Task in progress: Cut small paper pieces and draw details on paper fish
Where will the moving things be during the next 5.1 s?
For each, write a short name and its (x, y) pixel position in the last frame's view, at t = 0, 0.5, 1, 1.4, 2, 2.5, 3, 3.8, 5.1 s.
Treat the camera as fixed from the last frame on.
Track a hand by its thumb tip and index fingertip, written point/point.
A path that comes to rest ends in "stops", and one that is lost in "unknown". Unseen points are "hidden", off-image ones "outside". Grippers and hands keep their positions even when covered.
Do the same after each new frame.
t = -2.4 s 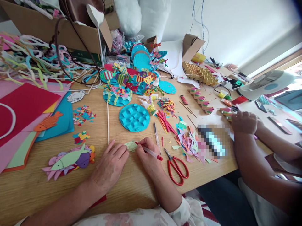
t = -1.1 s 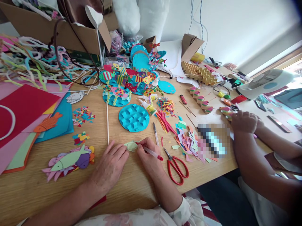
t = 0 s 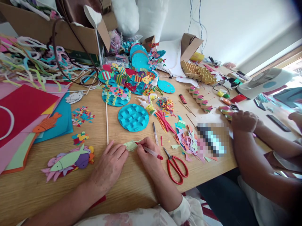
left hand: (122, 155)/(128, 154) (122, 155)/(128, 155) (128, 155)/(133, 149) (130, 154)/(134, 148) stops

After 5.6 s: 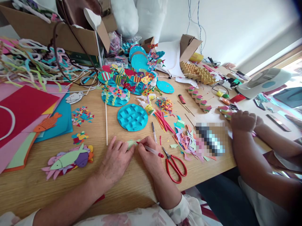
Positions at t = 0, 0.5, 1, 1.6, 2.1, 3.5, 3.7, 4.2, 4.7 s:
clear pen with red ends: (150, 149) (151, 149) (152, 149) (149, 152) (143, 154) stops
left hand: (129, 153)/(135, 146) (129, 153)/(135, 146) (129, 154)/(135, 147) (119, 154)/(128, 152) stops
right hand: (142, 145)/(140, 147) (142, 145)/(141, 146) (143, 144)/(142, 145) (138, 146)/(137, 149) (133, 148)/(132, 149) (133, 149)/(132, 150) stops

